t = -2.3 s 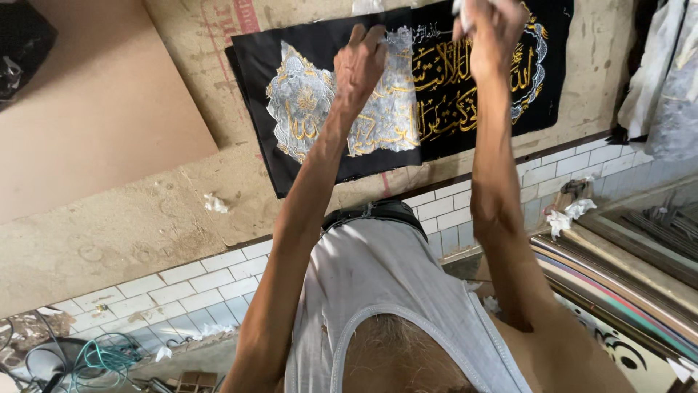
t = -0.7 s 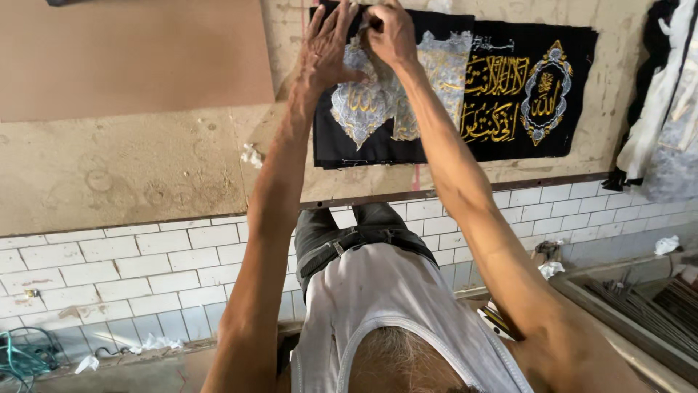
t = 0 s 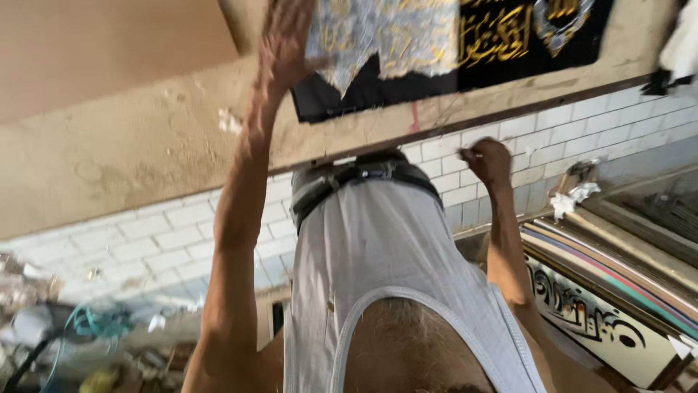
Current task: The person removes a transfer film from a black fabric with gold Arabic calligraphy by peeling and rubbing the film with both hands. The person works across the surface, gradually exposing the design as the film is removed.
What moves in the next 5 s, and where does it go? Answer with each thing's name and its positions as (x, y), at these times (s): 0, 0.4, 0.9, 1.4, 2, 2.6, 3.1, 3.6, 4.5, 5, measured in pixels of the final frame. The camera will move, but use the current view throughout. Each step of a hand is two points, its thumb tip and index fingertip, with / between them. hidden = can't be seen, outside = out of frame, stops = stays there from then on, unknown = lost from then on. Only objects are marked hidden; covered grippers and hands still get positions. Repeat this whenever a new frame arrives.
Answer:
black cloth with gold calligraphy: (376, 44) (376, 44) (376, 44) (374, 46) (375, 41) (376, 29) (454, 34) (439, 32) (472, 23) hidden
black cloth with gold calligraphy: (523, 35) (523, 35) (523, 35) (523, 35) (523, 35) (523, 35) hidden hidden hidden (472, 53)
left hand: (335, 63)/outside (303, 116)/(292, 90) (304, 97)/(297, 94) (303, 97)/(293, 90) (302, 102)/(295, 87) (302, 96)/(296, 82) (321, 98)/(311, 71) (311, 82)/(256, 56) (384, 25)/outside (550, 358)/(601, 344)
right hand: (459, 152)/(471, 154) (375, 102)/(378, 87) (327, 96)/(326, 91) (315, 108)/(317, 92) (318, 102)/(317, 89) (361, 56)/(357, 53) (620, 50)/(616, 53) (611, 41)/(632, 33) (366, 43)/(389, 3) (474, 23)/(472, 22)

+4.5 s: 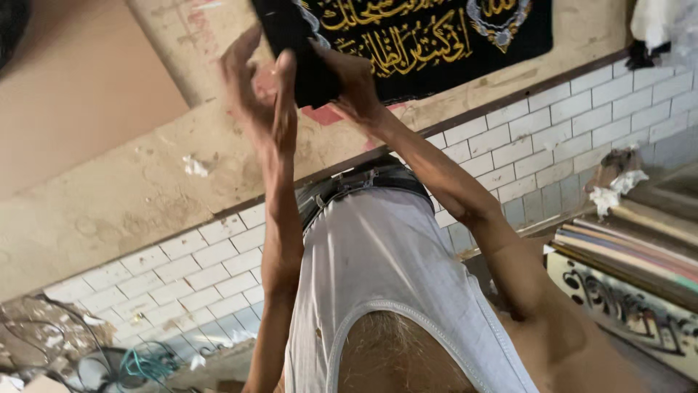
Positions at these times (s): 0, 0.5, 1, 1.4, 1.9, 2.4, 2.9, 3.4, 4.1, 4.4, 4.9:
black cloth with gold calligraphy: hidden (397, 67) (476, 38) stops
torn piece of white backing film: hidden hidden hidden hidden (427, 81) (456, 82) (473, 79) (482, 83) (471, 72) (503, 55) (494, 76)
left hand: (286, 61)/(256, 41) (462, 374)/(512, 355) (366, 148)/(377, 132) (412, 114)/(414, 62) (411, 98)/(416, 59) (409, 104)/(410, 61) (405, 117)/(398, 57) (413, 122)/(400, 59) (443, 111)/(448, 59) (449, 109)/(457, 58) (466, 92)/(479, 64)
right hand: (297, 78)/(305, 39) (416, 37)/(416, 36) (539, 70)/(556, 54) (414, 106)/(421, 81) (433, 79)/(435, 71) (459, 57)/(456, 63) (404, 106)/(408, 95) (434, 75)/(434, 76) (462, 76)/(463, 70) (514, 47)/(518, 46) (487, 83)/(501, 60)

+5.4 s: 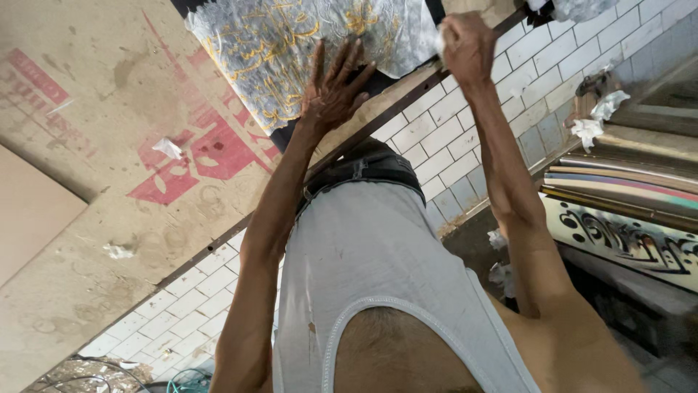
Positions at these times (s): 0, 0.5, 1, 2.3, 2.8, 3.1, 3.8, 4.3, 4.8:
torn piece of white backing film: (444, 39) (414, 42) hidden hidden hidden hidden hidden hidden hidden
left hand: (371, 95)/(376, 61) (374, 95)/(379, 60) (371, 97)/(375, 64) (296, 38)/outside (292, 39)/outside (295, 38)/outside (345, 0)/outside outside outside
right hand: (446, 25)/(445, 24) (423, 36)/(419, 51) (522, 41)/(519, 47) outside outside outside outside outside outside

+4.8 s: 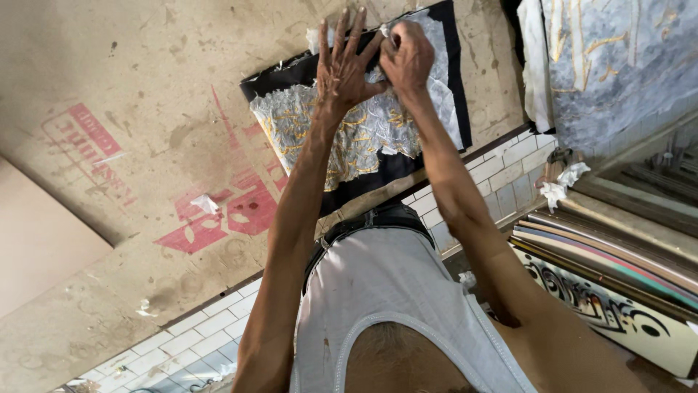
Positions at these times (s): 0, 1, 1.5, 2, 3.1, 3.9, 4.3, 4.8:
black cloth with gold calligraphy: (360, 107) (360, 107) (360, 107) (360, 107) (360, 107) (350, 133) (311, 128) (183, 181)
torn piece of white backing film: (387, 35) (433, 129) (473, 120) (418, 148) hidden hidden hidden hidden
left hand: (397, 86)/(386, 23) (417, 119)/(411, 35) (411, 88)/(424, 54) (416, 76)/(426, 46) (422, 110)/(414, 64) (393, 145)/(395, 141) (263, 163)/(246, 147) (168, 269)/(166, 270)
right hand: (388, 15)/(389, 23) (434, 134)/(435, 130) (422, 102)/(435, 85) (411, 153)/(417, 153) (456, 208)/(462, 204) (445, 137)/(450, 129) (430, 137)/(432, 128) (403, 114)/(409, 100)

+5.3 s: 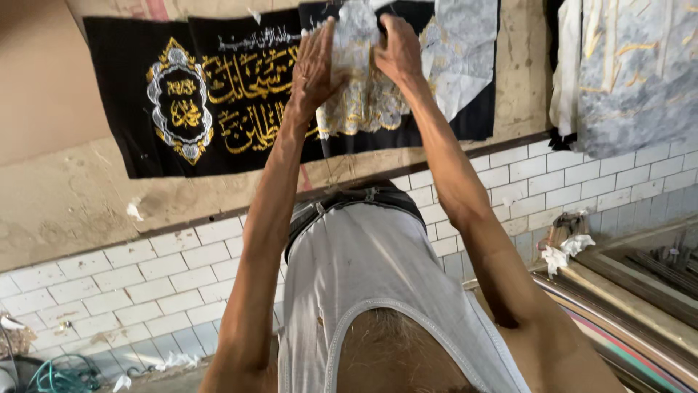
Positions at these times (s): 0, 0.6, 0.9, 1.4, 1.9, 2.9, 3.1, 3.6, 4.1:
torn piece of white backing film: hidden hidden hidden hidden (447, 22) (467, 5) (485, 25) (442, 23) (486, 68)
left hand: (358, 70)/(332, 9) (361, 93)/(321, 10) (361, 95)/(323, 17) (359, 96)/(326, 21) (362, 96)/(340, 29) (385, 68)/(359, 17) (385, 71)/(369, 23) (422, 63)/(425, 25) (421, 63)/(424, 24)
right hand: (367, 32)/(371, 2) (352, 13)/(343, 25) (357, 16)/(352, 25) (361, 24)/(371, 36) (440, 8)/(442, 10) outside/(474, 1) (487, 16)/(490, 19) (434, 11)/(445, 20) (486, 65)/(500, 55)

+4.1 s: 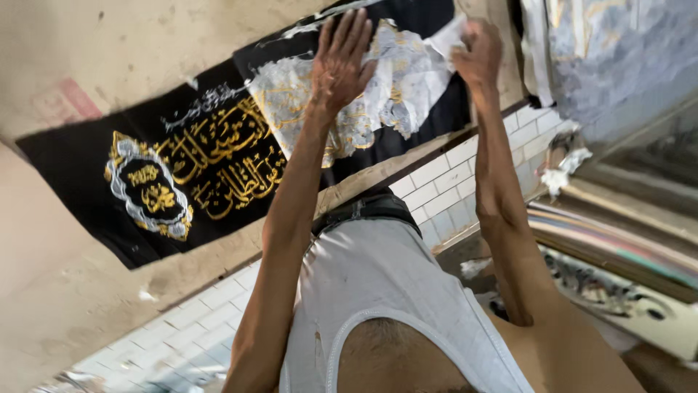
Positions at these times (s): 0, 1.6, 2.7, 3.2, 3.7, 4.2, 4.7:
torn piece of white backing film: (449, 39) (479, 188) hidden hidden hidden hidden hidden
left hand: (380, 55)/(372, 12) (388, 55)/(392, 42) (363, 124)/(348, 58) (358, 147)/(339, 88) (361, 149)/(343, 85) (356, 150)/(338, 89) (354, 143)/(335, 92)
right hand: (449, 36)/(462, 22) (467, 191)/(476, 184) (522, 153)/(540, 137) (373, 106)/(372, 106) (379, 90)/(388, 93) (494, 125)/(504, 113) (412, 67)/(429, 56)

